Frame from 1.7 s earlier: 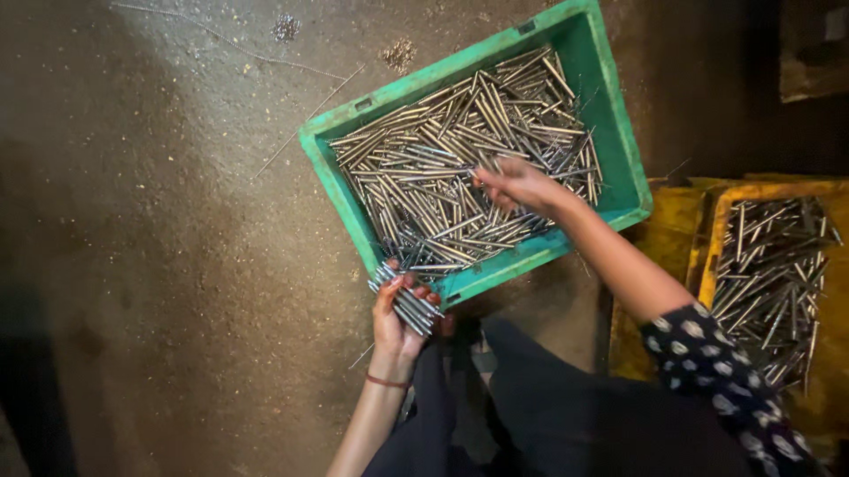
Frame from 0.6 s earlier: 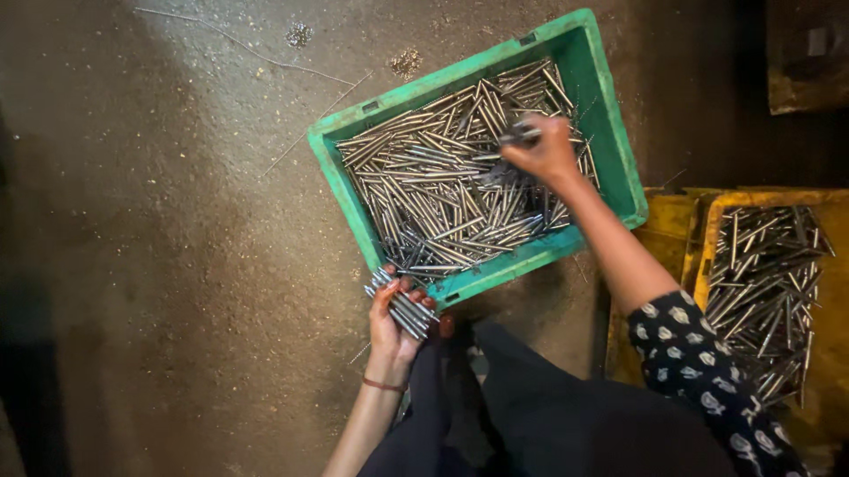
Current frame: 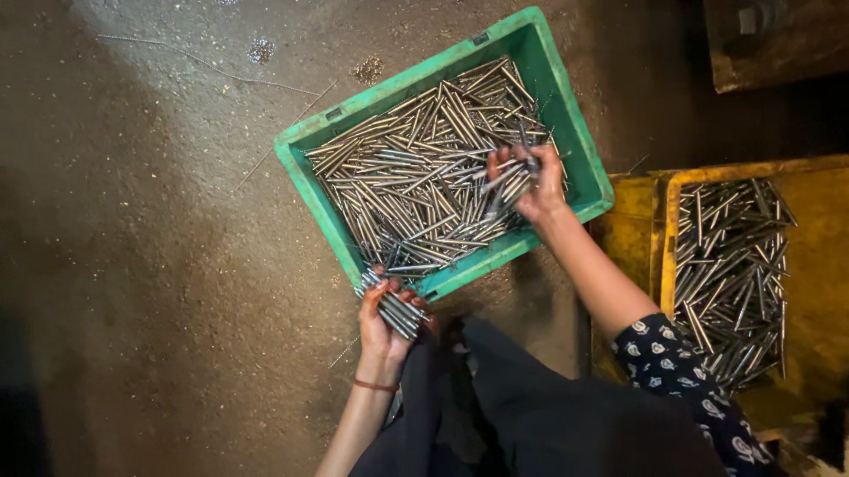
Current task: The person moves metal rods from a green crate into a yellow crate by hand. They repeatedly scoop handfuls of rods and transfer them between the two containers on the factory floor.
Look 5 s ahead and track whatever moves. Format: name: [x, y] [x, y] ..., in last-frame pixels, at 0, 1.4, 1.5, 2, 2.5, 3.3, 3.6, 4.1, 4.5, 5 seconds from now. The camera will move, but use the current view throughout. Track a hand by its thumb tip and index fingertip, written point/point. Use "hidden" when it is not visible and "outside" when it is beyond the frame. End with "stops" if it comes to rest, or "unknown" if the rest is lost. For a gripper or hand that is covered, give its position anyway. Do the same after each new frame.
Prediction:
bundle of metal rods: [394, 306] [391, 309] [393, 308] [392, 314] [389, 308] [415, 263] [393, 260] [373, 287] [364, 288] [352, 294]
handful of metal rods: [512, 176] [484, 213] [479, 219] [466, 174] [455, 170] [415, 231] hidden hidden hidden hidden
left hand: [381, 279]/[380, 264] [378, 277]/[377, 265] [380, 277]/[378, 263] [382, 282]/[378, 267] [379, 278]/[376, 264] [414, 238]/[415, 206] [403, 247]/[397, 221] [362, 275]/[363, 236] [348, 273]/[350, 233] [331, 279]/[336, 238]
right hand: [527, 136]/[519, 148] [473, 230]/[473, 226] [474, 240]/[474, 238] [464, 190]/[461, 190] [439, 183]/[438, 177] [443, 253]/[439, 222] [427, 295]/[415, 253] [491, 223]/[484, 213] [485, 219]/[481, 214] [495, 221]/[503, 216]

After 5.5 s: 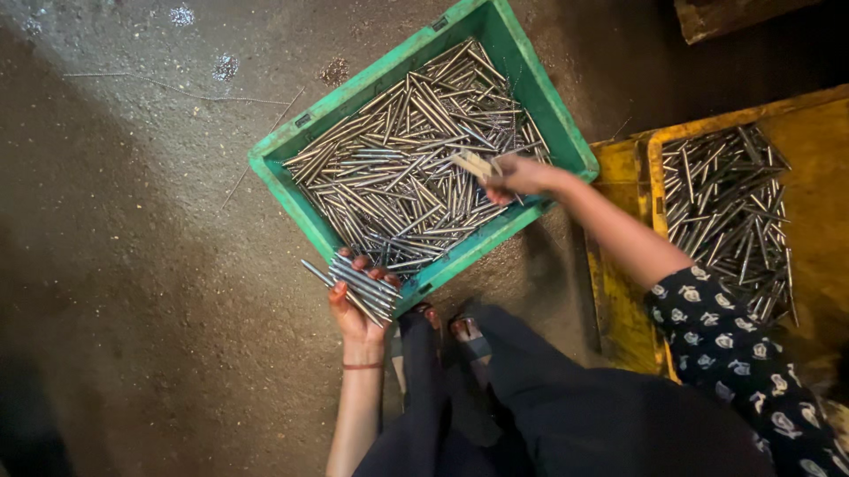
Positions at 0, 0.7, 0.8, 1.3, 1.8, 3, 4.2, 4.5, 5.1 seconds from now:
bundle of metal rods: [358, 288] [434, 244] [470, 222] [687, 248] hidden hidden hidden hidden hidden
left hand: [338, 272]/[339, 236] [445, 222]/[443, 217] [484, 215]/[472, 193] [746, 243]/[687, 204] [392, 205]/[393, 195] [380, 224]/[386, 215] [369, 217]/[378, 211] [393, 204]/[408, 195] [384, 206]/[401, 196]
right hand: [477, 184]/[481, 189] [463, 228]/[451, 225] [500, 221]/[488, 212] [724, 240]/[702, 234] [643, 224]/[649, 211] [462, 235]/[443, 223] [446, 89]/[449, 106] [432, 152]/[442, 148] [450, 66]/[447, 55]

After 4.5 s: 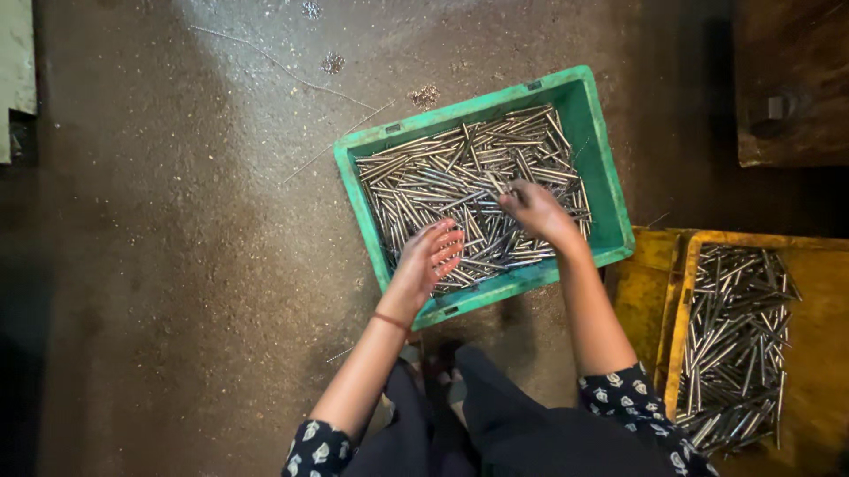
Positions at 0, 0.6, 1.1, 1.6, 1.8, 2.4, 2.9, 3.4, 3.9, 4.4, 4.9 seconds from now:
bundle of metal rods: hidden hidden [399, 254] [395, 268] [406, 274] [400, 272] [388, 269] [374, 273] [381, 265] [362, 282] [362, 288]
left hand: [440, 225]/[453, 221] [432, 224]/[447, 220] [379, 221]/[391, 231] [374, 232]/[391, 242] [387, 240]/[403, 249] [383, 242]/[397, 244] [361, 247]/[383, 249] [366, 248]/[375, 250] [356, 241]/[378, 234] [362, 248]/[367, 254] [362, 251]/[367, 267]
right hand: [488, 190]/[496, 189] [535, 122]/[534, 113] [431, 244]/[424, 238] [449, 158]/[451, 154] [430, 161]/[438, 152] [407, 218]/[427, 220] [392, 253]/[380, 231] [385, 179]/[388, 175] [405, 217]/[413, 217] [419, 163]/[399, 136] [415, 160]/[416, 155]

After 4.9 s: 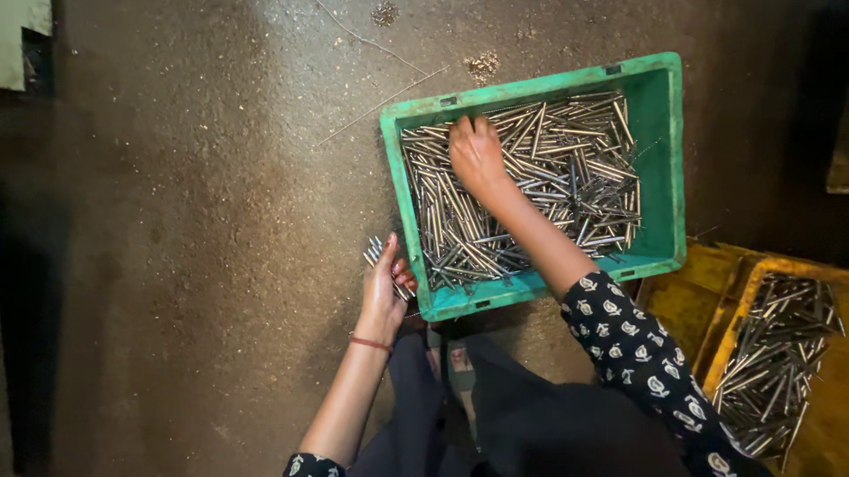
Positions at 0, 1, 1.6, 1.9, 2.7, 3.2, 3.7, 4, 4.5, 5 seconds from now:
bundle of metal rods: [389, 268] [416, 249] [411, 254] [409, 253] [407, 243] [405, 249] [406, 248] [408, 249] [415, 242] [415, 247]
left hand: [392, 229]/[396, 246] [430, 222]/[429, 223] [429, 221]/[426, 226] [426, 223]/[419, 231] [397, 221]/[410, 217] [412, 219]/[413, 226] [415, 220]/[415, 224] [422, 224]/[418, 227] [409, 216]/[424, 214] [428, 229]/[423, 221]
right hand: [457, 134]/[459, 129] [463, 195]/[457, 197] [437, 200]/[442, 177] [423, 207]/[432, 195] [435, 236]/[431, 229] [465, 180]/[458, 172] [465, 168]/[462, 160] [462, 164]/[465, 161] [438, 238]/[440, 241] [476, 188]/[475, 190]

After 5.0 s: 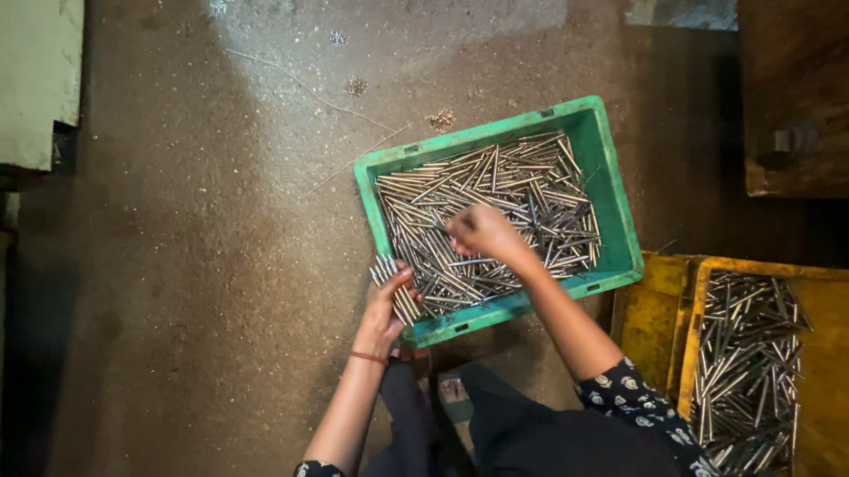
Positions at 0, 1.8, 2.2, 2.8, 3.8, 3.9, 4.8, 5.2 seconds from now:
bundle of metal rods: [397, 289] hidden hidden [469, 105] [465, 246] [459, 246] [421, 243] [427, 240]

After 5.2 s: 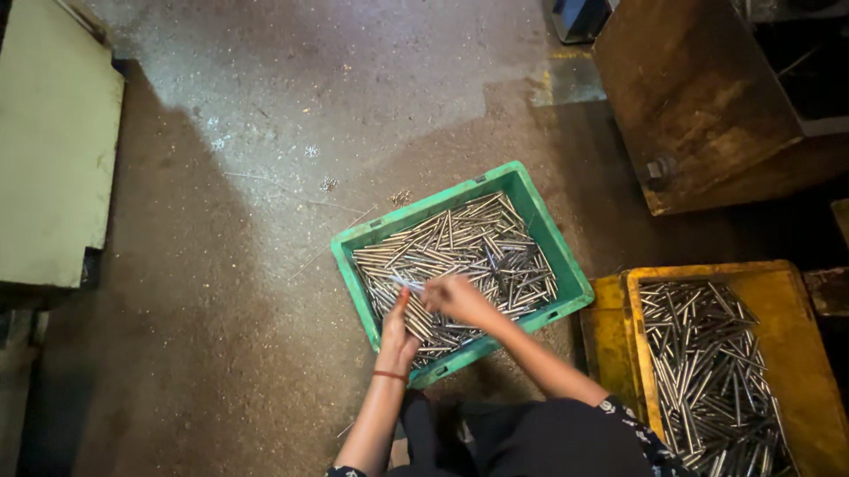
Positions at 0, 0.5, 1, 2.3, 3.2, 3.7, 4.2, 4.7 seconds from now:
bundle of metal rods: [406, 311] [391, 322] [397, 326] [404, 331] [431, 325] [413, 332] [395, 341] [397, 339]
left hand: [406, 290]/[412, 289] [392, 301]/[393, 305] [401, 308]/[410, 310] [408, 315]/[411, 314] [420, 307]/[443, 306] [420, 323]/[424, 310] [402, 330]/[411, 327] [400, 325]/[409, 323]
right hand: [428, 293]/[425, 289] [440, 257]/[439, 252] [433, 284]/[440, 281] [439, 249]/[450, 233] [433, 305]/[441, 300] [431, 247]/[422, 240] [418, 257]/[416, 249] [428, 257]/[428, 263]

